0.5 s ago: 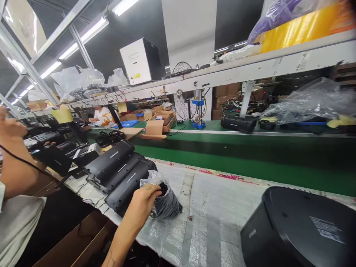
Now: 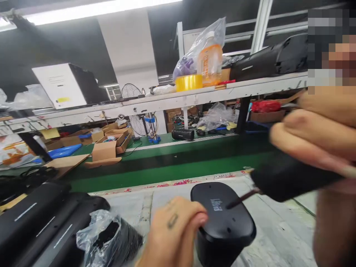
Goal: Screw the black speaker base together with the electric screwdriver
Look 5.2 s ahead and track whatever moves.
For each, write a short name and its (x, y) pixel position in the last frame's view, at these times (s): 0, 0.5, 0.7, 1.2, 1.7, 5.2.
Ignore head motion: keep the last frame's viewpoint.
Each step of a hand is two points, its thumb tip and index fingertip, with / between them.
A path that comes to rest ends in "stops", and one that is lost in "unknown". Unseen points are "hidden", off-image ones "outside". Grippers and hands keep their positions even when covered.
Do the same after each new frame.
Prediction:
black electric screwdriver: hidden hidden (265, 70) (224, 103) (220, 107) (208, 112)
left hand: (196, 215)/(200, 221) (219, 188)/(213, 192) (197, 176)/(201, 172) (200, 181)/(209, 180) (208, 187)/(215, 187) (112, 231)/(113, 236)

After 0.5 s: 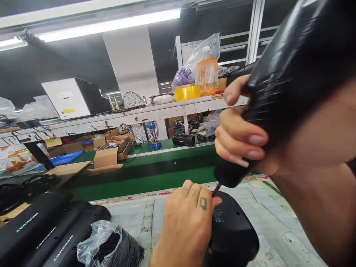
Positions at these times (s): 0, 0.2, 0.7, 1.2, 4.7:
black electric screwdriver: hidden (254, 90) (220, 116) (217, 120) (205, 126)
left hand: (219, 198)/(214, 202) (197, 185)/(202, 182) (201, 190)/(209, 189) (210, 196)/(216, 195) (113, 242)/(114, 247)

